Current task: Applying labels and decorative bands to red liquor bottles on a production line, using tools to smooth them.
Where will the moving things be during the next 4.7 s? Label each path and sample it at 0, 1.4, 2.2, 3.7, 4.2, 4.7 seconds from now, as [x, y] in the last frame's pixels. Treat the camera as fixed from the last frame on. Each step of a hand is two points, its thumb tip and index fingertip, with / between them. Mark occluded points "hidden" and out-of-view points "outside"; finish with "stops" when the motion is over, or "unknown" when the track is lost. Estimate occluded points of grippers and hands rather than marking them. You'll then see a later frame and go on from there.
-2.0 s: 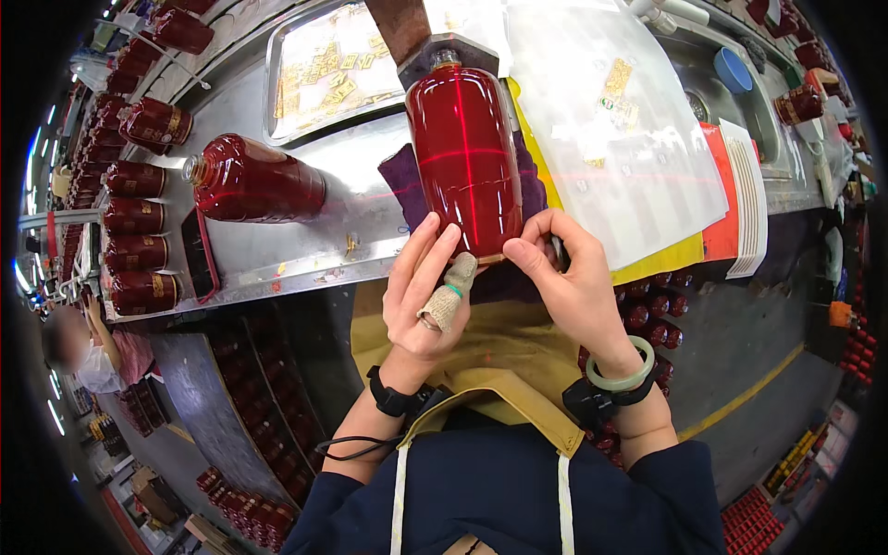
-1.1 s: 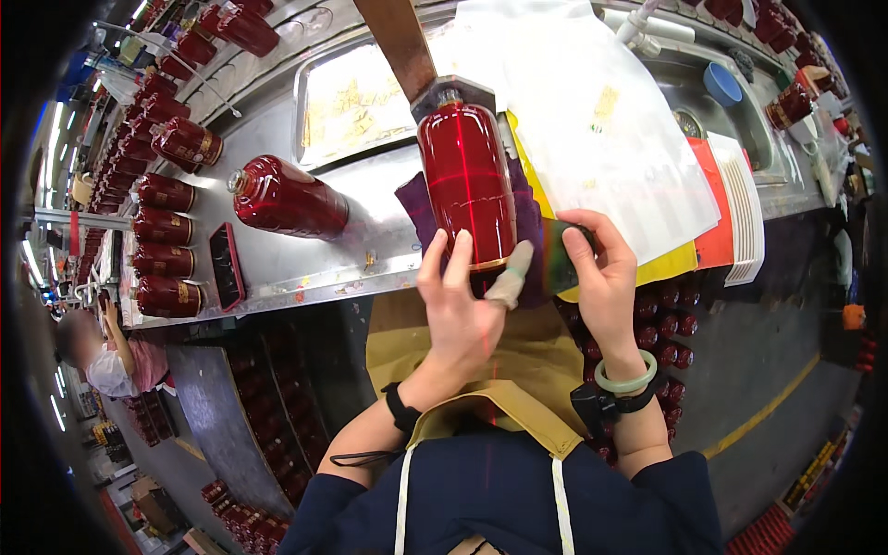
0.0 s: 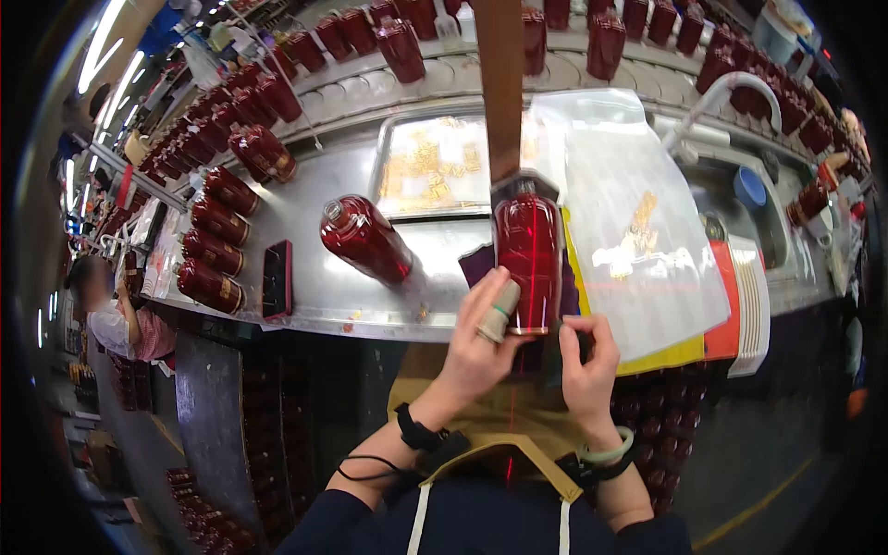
dark green scraper card: [576, 347] [555, 350] [570, 343] hidden [586, 228] [579, 218]
gold Chinese character label: hidden hidden hidden [496, 139] [534, 246] [532, 247]
left hand: [520, 328]/[512, 282] [502, 325]/[491, 277] [516, 324]/[488, 265] [494, 280]/[484, 248] [549, 299]/[505, 226] [537, 262]/[504, 223]
right hand: [565, 329]/[568, 324] [560, 325]/[561, 321] [573, 318]/[574, 314] [492, 131]/[496, 131] [547, 232]/[557, 239] [538, 210]/[548, 202]

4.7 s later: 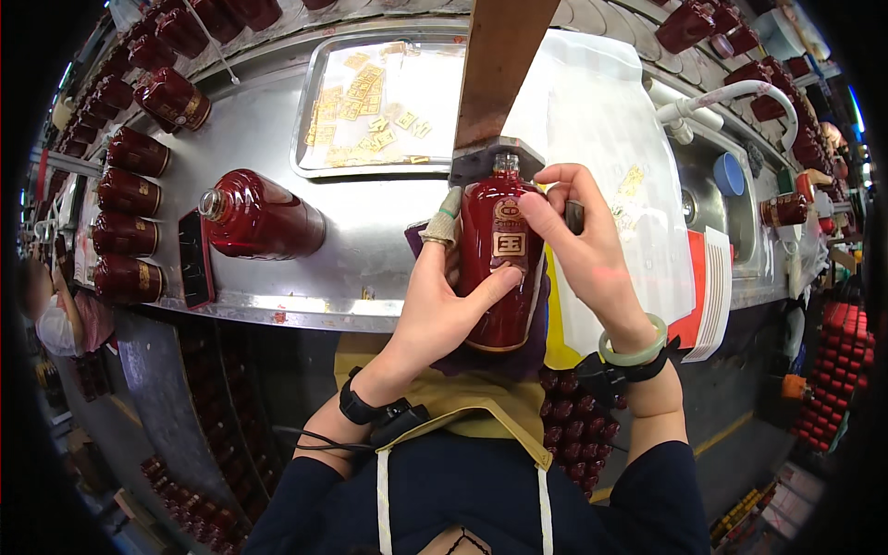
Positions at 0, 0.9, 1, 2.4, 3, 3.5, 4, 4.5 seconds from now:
dark green scraper card: [573, 218] [576, 253] [576, 261] [571, 247] [574, 237] [580, 182] [508, 201] [589, 226]
left hand: [515, 267]/[471, 200] [501, 255]/[462, 192] [497, 247]/[460, 188] [512, 252]/[466, 188] [510, 251]/[466, 189] [523, 256]/[469, 187] [520, 256]/[469, 188] [487, 245]/[464, 189]
right hand: [524, 200]/[535, 186] [530, 225]/[539, 192] [530, 234]/[542, 194] [521, 218]/[531, 196] [522, 215]/[533, 192] [584, 180]/[585, 153] [530, 201]/[501, 182] [587, 211]/[581, 189]

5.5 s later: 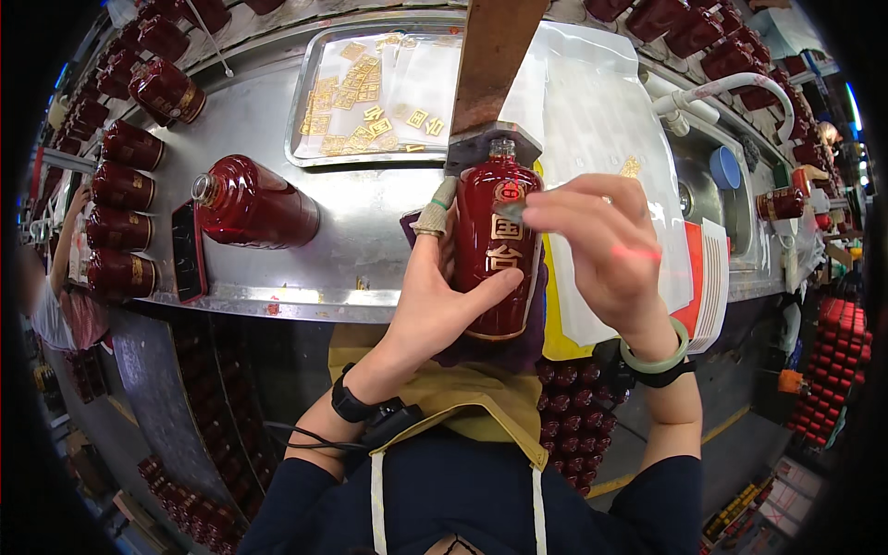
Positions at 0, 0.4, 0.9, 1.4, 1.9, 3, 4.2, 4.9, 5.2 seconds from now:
dark green scraper card: [516, 211] [559, 209] [475, 337] [568, 156] [601, 208] [564, 192] [458, 310] [563, 251] [635, 276]
left hand: [515, 269]/[464, 187] [502, 251]/[462, 182] [420, 212]/[434, 180] [420, 237]/[428, 187] [508, 295]/[513, 214] [503, 179]/[492, 160] [374, 211]/[422, 186] [518, 277]/[491, 179] [511, 313]/[517, 218]
right hand: [560, 232]/[537, 215] [590, 215]/[572, 196] [516, 343]/[491, 346] [574, 163]/[570, 118] [612, 196]/[618, 167] [510, 184]/[530, 159] [507, 310]/[474, 299] [576, 246]/[582, 225] [616, 252]/[622, 237]

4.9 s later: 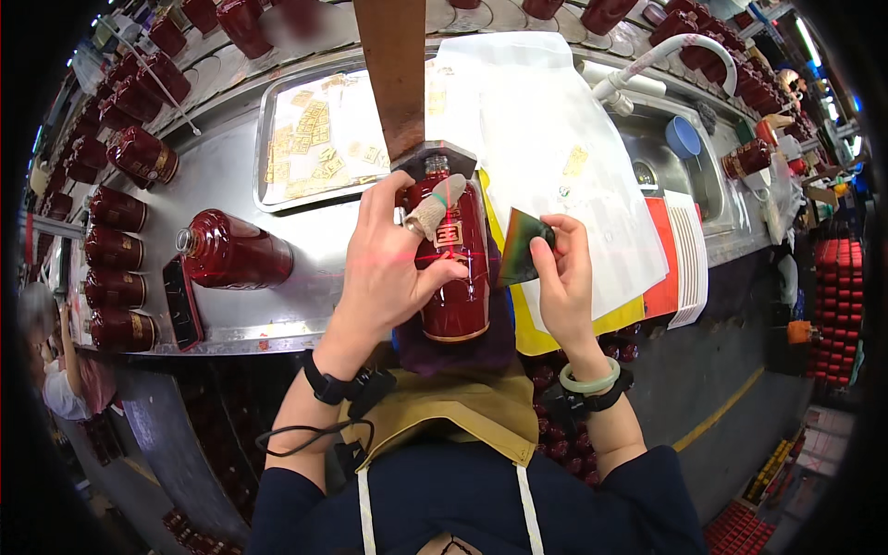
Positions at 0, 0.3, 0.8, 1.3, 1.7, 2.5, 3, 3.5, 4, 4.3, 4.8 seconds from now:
dark green scraper card: [524, 247] [601, 259] hidden hidden hidden hidden [617, 235] [565, 332] [538, 305] stops
gold decorative band with green emblem: [568, 183] [568, 183] [576, 192] [595, 189] [660, 145] [659, 160] [508, 247] [461, 310] [465, 282] stops
left hand: [478, 277]/[441, 191] [475, 311]/[470, 224] [459, 327]/[403, 245] [462, 321]/[420, 240] [461, 320]/[418, 240] [469, 340]/[411, 243] [389, 240]/[454, 155] [410, 317]/[411, 276] [423, 282]/[409, 241] [422, 284]/[410, 247] [423, 283]/[410, 250]
right hand: [535, 241]/[539, 219] [577, 239]/[582, 224] [609, 194]/[590, 172] [622, 176]/[632, 180] [686, 132]/[693, 137] [670, 134]/[682, 150] [539, 193]/[540, 212] [528, 301]/[532, 306] [504, 275]/[499, 273] stops

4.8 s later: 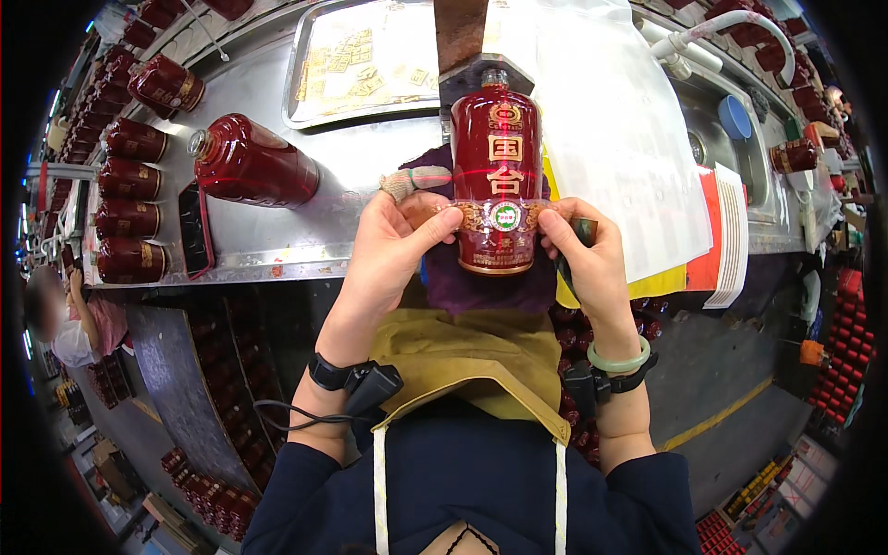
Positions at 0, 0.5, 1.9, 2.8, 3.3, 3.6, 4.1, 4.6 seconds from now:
dark green scraper card: [576, 250] [576, 248] [606, 220] hidden hidden [546, 265] [563, 266] [558, 226]
gold Chinese character label: [505, 148] [505, 148] [505, 148] [502, 147] [516, 147] [515, 148] [489, 150] [458, 137]
left hand: [456, 213]/[444, 177] [454, 214]/[444, 176] [459, 213]/[440, 179] [497, 280]/[461, 199] [504, 292]/[454, 196] [490, 260]/[462, 198] [496, 263]/[464, 189] [485, 258]/[467, 201]
right hand: [541, 212]/[534, 216] [539, 214]/[534, 217] [600, 191]/[617, 172] [487, 270]/[552, 167] [508, 271]/[552, 170] [561, 248]/[557, 225] [567, 243]/[562, 233] [517, 209]/[529, 185]

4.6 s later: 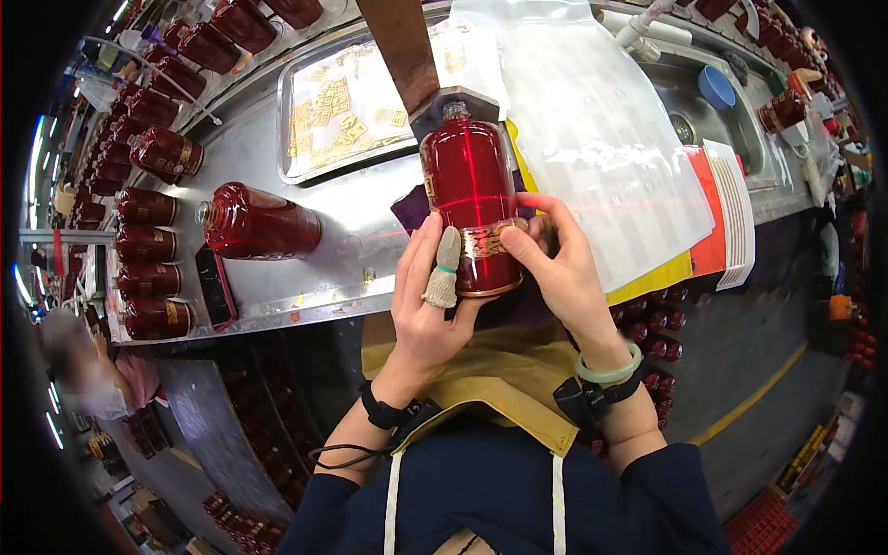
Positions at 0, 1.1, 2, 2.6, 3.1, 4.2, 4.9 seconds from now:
dark green scraper card: [547, 239] [549, 254] [560, 219] [536, 213] [531, 264] [569, 250] [546, 257]
gold Chinese character label: [429, 175] hidden [459, 182] [465, 177] [479, 172] hidden hidden
left hand: [483, 281]/[453, 230] [505, 305]/[485, 235] [481, 283]/[469, 229] [477, 278]/[441, 216] [488, 298]/[482, 259] [502, 291]/[430, 198] [484, 237]/[439, 183]
right hand: [502, 230]/[514, 204] [546, 210]/[532, 193] [562, 199]/[555, 183] [559, 217]/[550, 203] [549, 290]/[528, 277] [574, 247]/[583, 217] [551, 243]/[558, 217]

